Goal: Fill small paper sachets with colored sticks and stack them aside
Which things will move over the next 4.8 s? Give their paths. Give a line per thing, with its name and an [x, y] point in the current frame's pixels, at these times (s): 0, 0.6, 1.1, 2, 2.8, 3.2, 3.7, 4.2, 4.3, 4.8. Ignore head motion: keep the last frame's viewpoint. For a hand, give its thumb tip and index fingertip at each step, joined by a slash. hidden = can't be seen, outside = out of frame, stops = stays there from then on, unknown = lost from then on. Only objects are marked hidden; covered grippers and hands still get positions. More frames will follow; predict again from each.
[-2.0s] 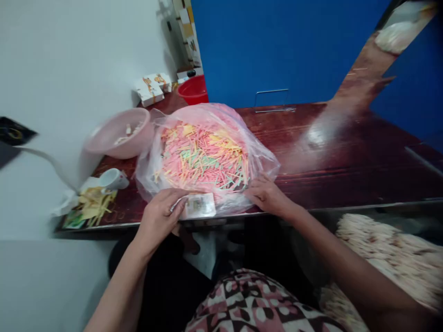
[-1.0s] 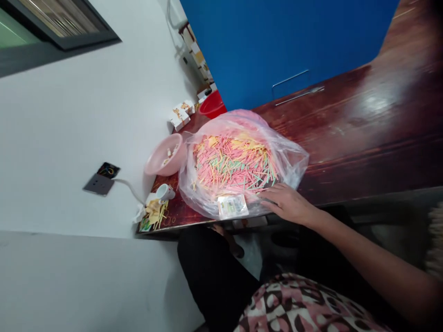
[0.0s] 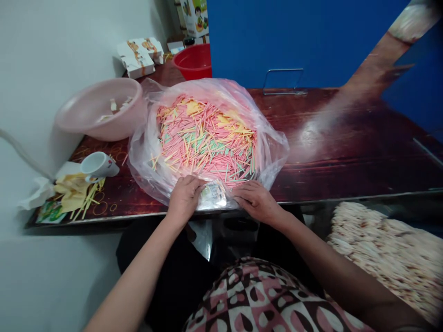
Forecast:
small printed sachet: [210, 196] [216, 193] [220, 195] [209, 192] [201, 186] [205, 182] [211, 182] [206, 182] stops
bunch of colored sticks: hidden hidden hidden hidden [224, 140] [231, 140] [232, 150] [224, 159] stops
left hand: [202, 185]/[205, 186] [219, 191]/[213, 173] [222, 191]/[223, 193] [207, 186]/[208, 188] [201, 178]/[204, 179] [208, 174]/[203, 174] [212, 175]/[205, 177] stops
right hand: [235, 197]/[229, 196] [225, 192]/[222, 187] [223, 190]/[231, 199] [226, 150]/[222, 151] [218, 146]/[219, 145] [225, 128]/[228, 136] [234, 141]/[228, 147] [225, 154]/[216, 159] [227, 154]/[216, 160] [231, 154]/[219, 161]

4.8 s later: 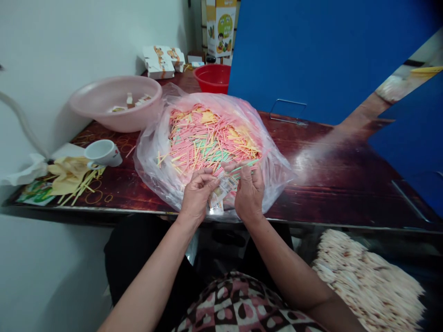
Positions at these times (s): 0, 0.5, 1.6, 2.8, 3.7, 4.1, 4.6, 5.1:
small printed sachet: [221, 188] [222, 186] [289, 183] [306, 190] stops
small printed sachet: hidden hidden [213, 202] [220, 192] [214, 178] [214, 182] [215, 181] [222, 155]
bunch of colored sticks: [238, 170] [230, 178] hidden hidden hidden hidden hidden hidden
bunch of colored sticks: hidden hidden hidden hidden hidden [225, 154] [226, 146] [229, 168]
left hand: [222, 180]/[215, 182] [222, 181]/[216, 182] [211, 190]/[214, 189] [222, 194]/[220, 185] [209, 174]/[207, 176] [208, 176]/[207, 178] [210, 174]/[207, 178] [218, 147]/[212, 153]
right hand: [245, 165]/[231, 169] [230, 168]/[226, 164] [289, 176]/[285, 177] [226, 191]/[225, 187] [226, 160]/[222, 161] [226, 156]/[224, 160] [219, 148]/[222, 158] [220, 168]/[227, 175]

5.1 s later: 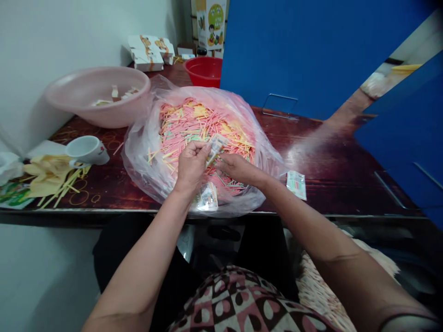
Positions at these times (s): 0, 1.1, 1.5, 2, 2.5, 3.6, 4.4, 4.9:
small printed sachet: [215, 150] [218, 150] [211, 154] [211, 151] [227, 163] [233, 169] [224, 164] [226, 162]
bunch of colored sticks: [223, 163] [231, 154] [229, 141] [233, 137] [265, 131] [258, 146] [238, 152] hidden
right hand: [213, 164]/[221, 171] [213, 141]/[214, 145] [218, 135]/[217, 138] [224, 136]/[222, 138] [268, 119]/[262, 122] [262, 138]/[255, 141] [233, 148]/[226, 143] [233, 147]/[228, 144]

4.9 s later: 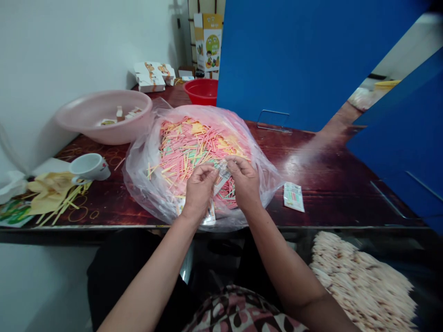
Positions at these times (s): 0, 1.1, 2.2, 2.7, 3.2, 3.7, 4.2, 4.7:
small printed sachet: [221, 177] [222, 180] [300, 187] [294, 198] stops
small printed sachet: hidden hidden [204, 209] [204, 212] [210, 208] [215, 210] [210, 208] [209, 206]
left hand: [222, 171]/[214, 169] [223, 176]/[214, 177] [208, 197]/[207, 194] [200, 207]/[199, 207] [211, 206]/[209, 205] [214, 207]/[216, 202] [206, 202]/[203, 210] [207, 200]/[205, 209]
right hand: [228, 162]/[224, 159] [230, 172]/[228, 181] [308, 178]/[301, 184] [259, 192]/[249, 187] [212, 201]/[212, 208] [221, 206]/[226, 213] [223, 174]/[217, 171] [216, 167]/[214, 168]

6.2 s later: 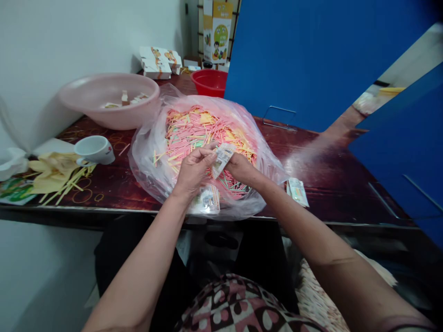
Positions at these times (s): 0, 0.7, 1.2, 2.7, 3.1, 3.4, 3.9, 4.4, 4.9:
small printed sachet: [221, 160] [222, 160] [212, 154] [231, 171] [239, 179] [238, 181] [236, 180] [237, 178] [232, 177]
bunch of mostly green sticks: [232, 159] [234, 160] [236, 152] [267, 181] [284, 169] [275, 158] [258, 163] [245, 166] hidden
left hand: [219, 155]/[214, 160] [219, 153]/[216, 157] [214, 148]/[207, 158] [231, 169]/[221, 170] [235, 178]/[227, 179] [236, 178]/[227, 179] [234, 176]/[225, 178] [234, 176]/[225, 178] [229, 173]/[223, 170]
right hand: [216, 162]/[212, 165] [212, 149]/[207, 157] [227, 147]/[231, 149] [259, 178]/[257, 181] [285, 163]/[279, 164] [276, 148]/[267, 150] [261, 157]/[250, 161] [246, 161]/[236, 157] [232, 173]/[228, 174]

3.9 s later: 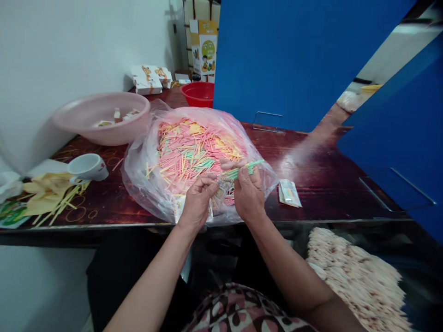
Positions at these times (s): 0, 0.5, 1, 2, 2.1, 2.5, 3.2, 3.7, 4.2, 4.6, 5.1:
small printed sachet: [223, 188] [223, 186] [220, 185] [290, 194] stops
small printed sachet: hidden hidden hidden [202, 208] [202, 208] [205, 196] [211, 201] [204, 203] [196, 201] [197, 202] [200, 196]
bunch of mostly green sticks: [240, 171] [229, 174] hidden hidden hidden hidden hidden hidden hidden hidden hidden
left hand: [221, 184]/[214, 186] [221, 184]/[214, 186] [217, 181]/[211, 179] [198, 204]/[198, 202] [197, 202]/[197, 203] [201, 196]/[200, 198] [207, 194]/[208, 190] [200, 201]/[198, 209] [190, 200]/[187, 208] [191, 202]/[188, 209] [194, 196]/[195, 200]
right hand: [242, 165]/[233, 169] [229, 169]/[221, 165] [219, 181]/[217, 182] [296, 188]/[297, 181] [293, 186]/[291, 178] [208, 193]/[210, 200] [213, 194]/[225, 206] [224, 178]/[220, 182] [217, 179]/[220, 182] [214, 179]/[216, 179] [211, 173]/[214, 177]

